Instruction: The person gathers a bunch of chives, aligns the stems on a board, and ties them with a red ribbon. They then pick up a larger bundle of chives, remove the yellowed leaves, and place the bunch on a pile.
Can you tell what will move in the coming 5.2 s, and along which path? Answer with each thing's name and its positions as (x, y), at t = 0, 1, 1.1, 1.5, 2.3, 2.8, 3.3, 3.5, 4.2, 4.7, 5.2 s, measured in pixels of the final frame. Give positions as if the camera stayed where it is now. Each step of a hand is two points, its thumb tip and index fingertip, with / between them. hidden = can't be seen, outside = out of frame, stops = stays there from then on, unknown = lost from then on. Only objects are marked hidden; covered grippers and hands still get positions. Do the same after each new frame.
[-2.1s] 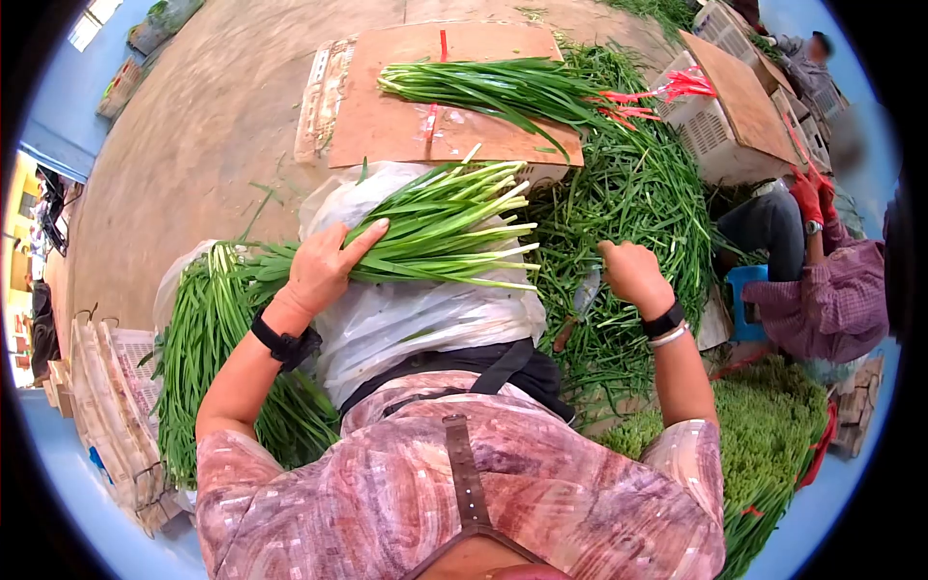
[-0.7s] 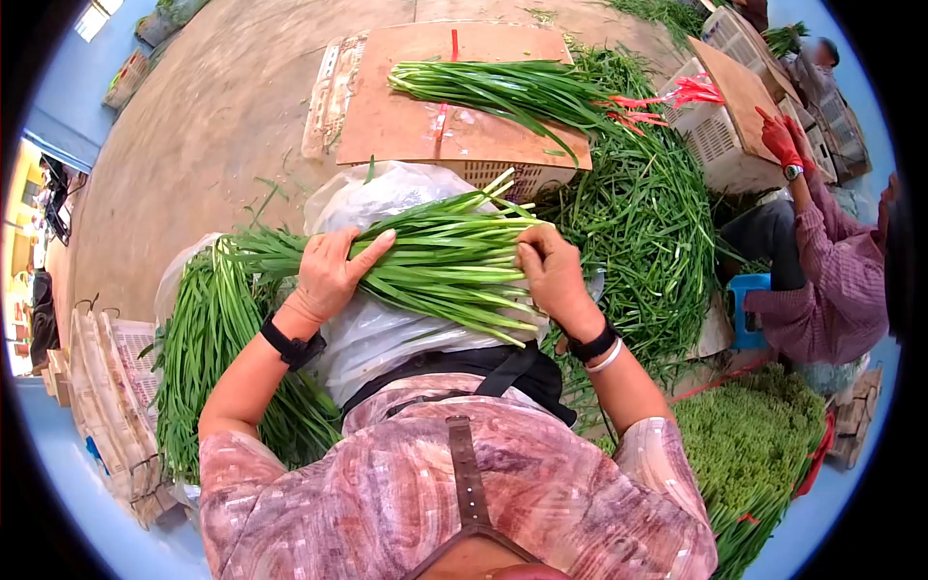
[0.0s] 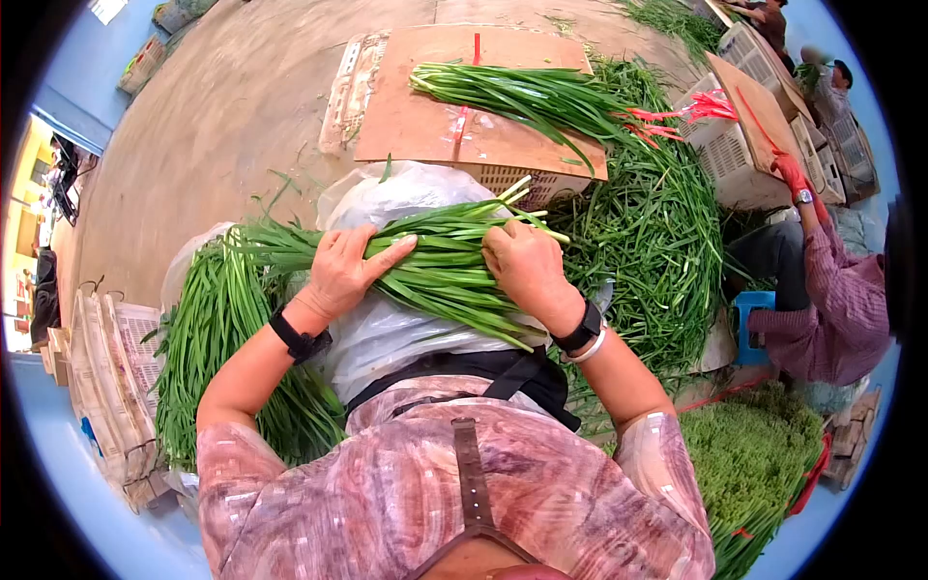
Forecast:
bunch of green chives: (428, 261) (437, 266) (437, 269) (429, 269) (340, 162) (688, 99) (569, 139) (523, 149) (492, 118) stops
left hand: (377, 259)/(412, 238) (379, 264)/(410, 244) (383, 266)/(415, 249) (382, 268)/(416, 251) (410, 206)/(406, 198) (511, 36)/outside (466, 224)/(534, 223) (472, 232)/(534, 228) (494, 168)/(529, 170) (502, 180)/(524, 182) (485, 162)/(527, 163)
right hand: (488, 249)/(498, 247) (559, 262)/(566, 257) (564, 263)/(570, 260) (651, 262)/(655, 261) (403, 248)/(398, 202) (666, 102)/(653, 80) (589, 90)/(556, 77) (527, 100)/(502, 99) (558, 93)/(526, 111) (524, 130)/(502, 146) (536, 127)/(533, 128)

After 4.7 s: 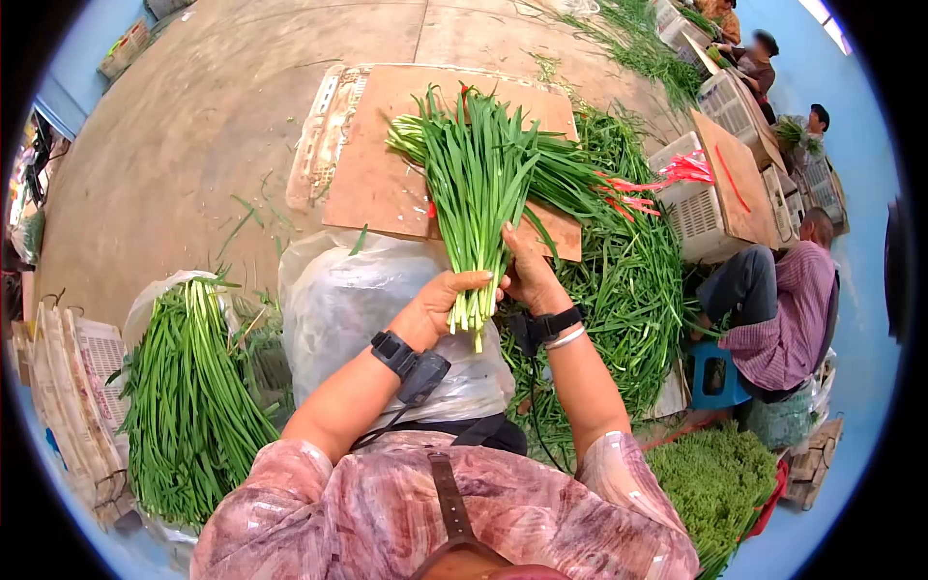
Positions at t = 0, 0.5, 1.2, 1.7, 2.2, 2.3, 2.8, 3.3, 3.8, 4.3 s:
bunch of green chives: (476, 203) (473, 206) (475, 201) (473, 198) (479, 200) (484, 199) (488, 187) (496, 187) (495, 190) (496, 207)
left hand: (480, 276)/(500, 274) (465, 263)/(507, 260) (464, 263)/(499, 264) (463, 262)/(504, 258) (499, 274)/(500, 278) (508, 284)/(506, 286) (515, 297)/(503, 284) (511, 297)/(484, 277) (514, 298)/(496, 284) (505, 290)/(507, 285)
right hand: (507, 222)/(482, 231) (521, 222)/(517, 219) (510, 198)/(518, 202) (531, 187)/(532, 194) (576, 293)/(578, 289) (612, 285)/(620, 273) (494, 207)/(489, 202) (491, 212)/(502, 218) (499, 224)/(503, 219) (483, 308)/(477, 304)

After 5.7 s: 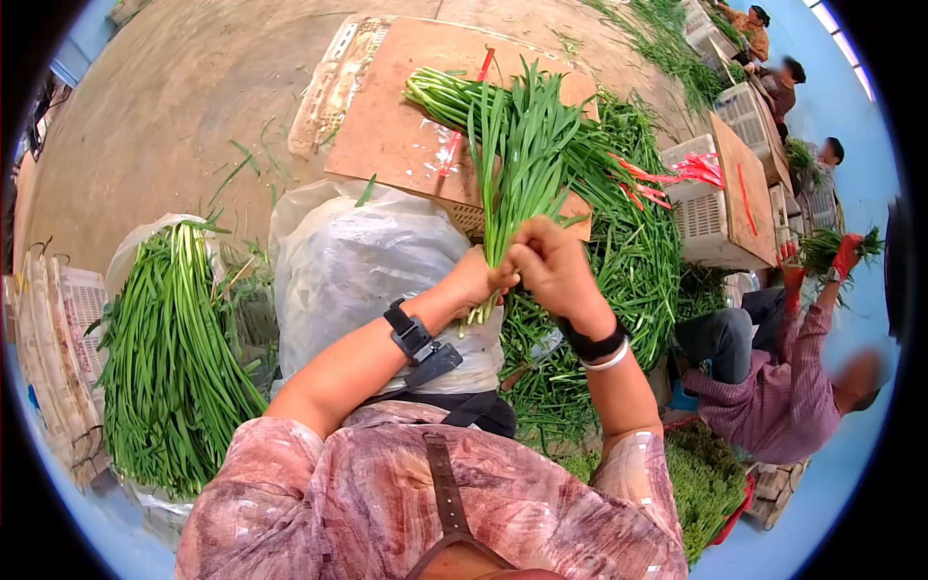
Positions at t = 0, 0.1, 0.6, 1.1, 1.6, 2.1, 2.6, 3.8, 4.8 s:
bunch of green chives: (522, 174) (523, 174) (517, 164) (521, 166) (522, 152) (529, 156) (522, 173) (519, 188) (497, 211)
left hand: (518, 274)/(518, 264) (518, 277)/(516, 265) (521, 279)/(513, 263) (516, 280)/(497, 260) (518, 279)/(502, 261) (516, 280)/(502, 263) (524, 278)/(516, 273) (523, 277)/(515, 268) (482, 285)/(510, 309)
right hand: (513, 250)/(514, 246) (563, 228)/(562, 228) (518, 187)/(524, 188) (524, 183)/(533, 191) (520, 188)/(529, 160) (524, 177)/(526, 176) (517, 190)/(522, 185) (528, 188)/(527, 180) (521, 239)/(466, 223)

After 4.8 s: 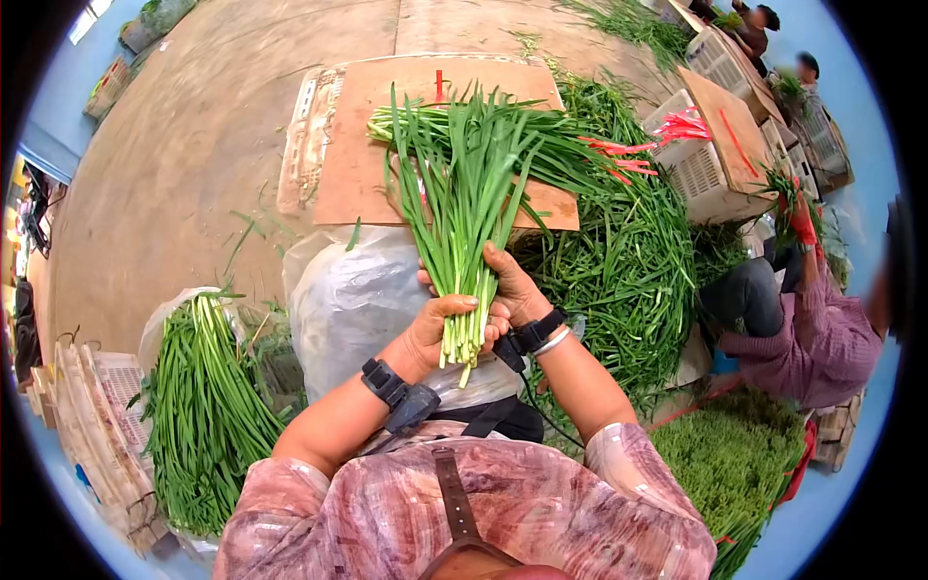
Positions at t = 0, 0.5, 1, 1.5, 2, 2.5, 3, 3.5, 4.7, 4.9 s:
bunch of green chives: (464, 225) (444, 133) (414, 88) (523, 58) (602, 180) (618, 259) (526, 300) (522, 290) (515, 289) (512, 302)
left hand: (466, 297)/(500, 314) (461, 186)/(465, 143) (450, 128)/(448, 104) (542, 85)/(521, 49) (500, 274)/(488, 203) (509, 295)/(524, 276) (452, 385)/(450, 377) (492, 383)/(489, 375) (470, 378)/(490, 383) (463, 400)/(463, 385)
right hand: (489, 245)/(442, 243) (442, 231)/(440, 171) (417, 158)/(414, 122) (483, 91)/(489, 71) (565, 197)/(565, 165) (709, 284)/(697, 272) (655, 331)/(650, 319) (545, 307)/(552, 296) (659, 343)/(673, 323) (609, 393)/(610, 353)

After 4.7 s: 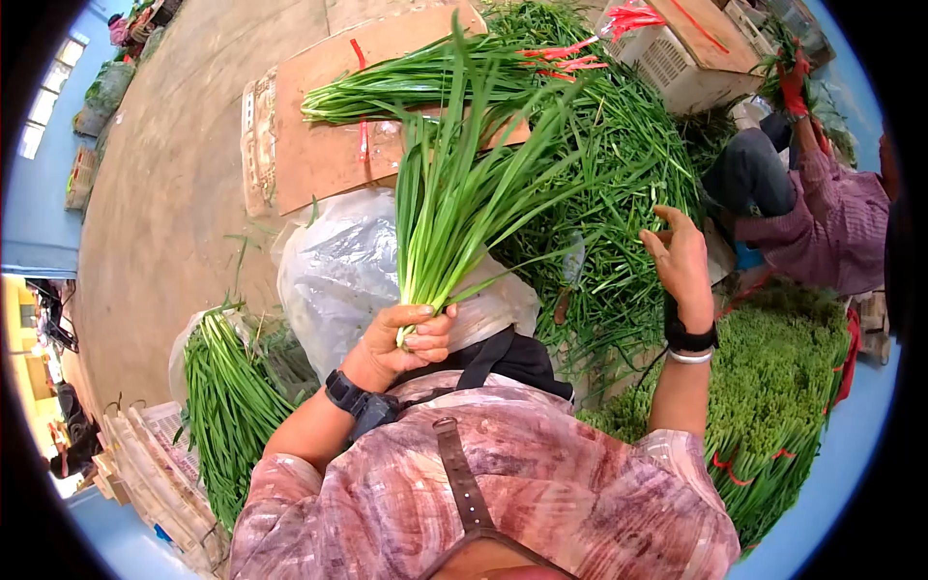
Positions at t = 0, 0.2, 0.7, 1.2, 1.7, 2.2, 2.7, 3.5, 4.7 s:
bunch of green chives: (452, 210) (464, 227) (464, 284) (435, 295) (429, 119) (384, 33) (385, 51) (380, 69) hidden
left hand: (426, 312)/(452, 313) (437, 339)/(437, 324) (362, 315)/(362, 305) (326, 313)/(326, 314) (324, 157)/(324, 132) (339, 117)/(337, 127) (360, 103)/(365, 105) (267, 134)/(278, 135) (237, 344)/(225, 348)
right hand: (646, 235)/(657, 210) (573, 296)/(560, 247) (399, 362)/(363, 275) (396, 336)/(358, 274) (389, 129)/(384, 122) (356, 52)/(352, 45) (367, 67)/(361, 62) (353, 74)/(341, 45) (296, 139)/(292, 125)

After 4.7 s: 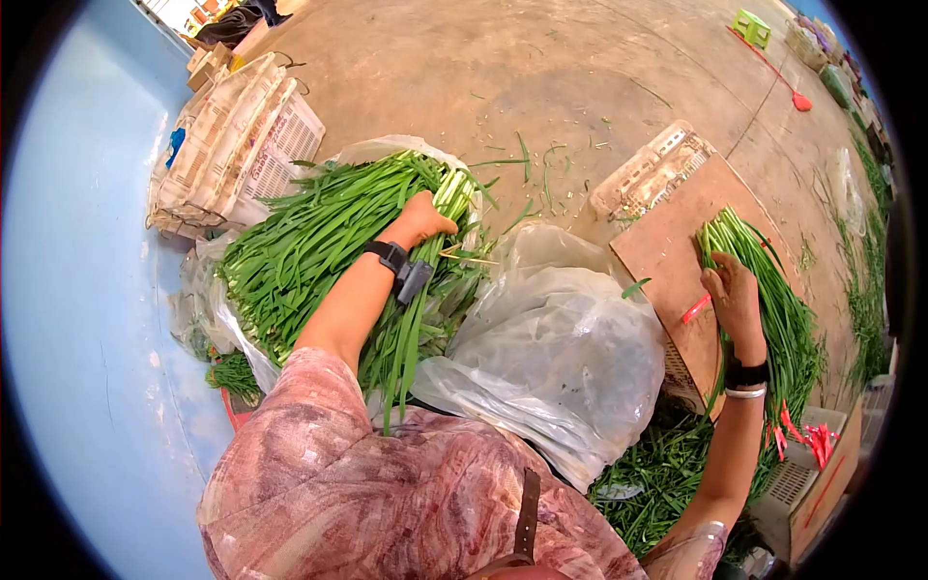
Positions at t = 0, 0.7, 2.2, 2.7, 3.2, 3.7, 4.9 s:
bunch of green chives: (416, 275) (410, 257) (554, 368) (626, 430) (645, 458) (625, 441) (617, 424)
left hand: (454, 229)/(439, 210) (443, 219)/(440, 198) (475, 373)/(565, 404) (546, 472)/(569, 460) (569, 479)/(585, 464) (568, 457)/(576, 451) (575, 420)/(555, 436)
right hand: (708, 272)/(714, 256) (444, 176)/(459, 170) (666, 260)/(667, 260) (752, 401)/(746, 385) (726, 484)/(728, 469) (677, 484)/(684, 462) (691, 433)/(684, 429)

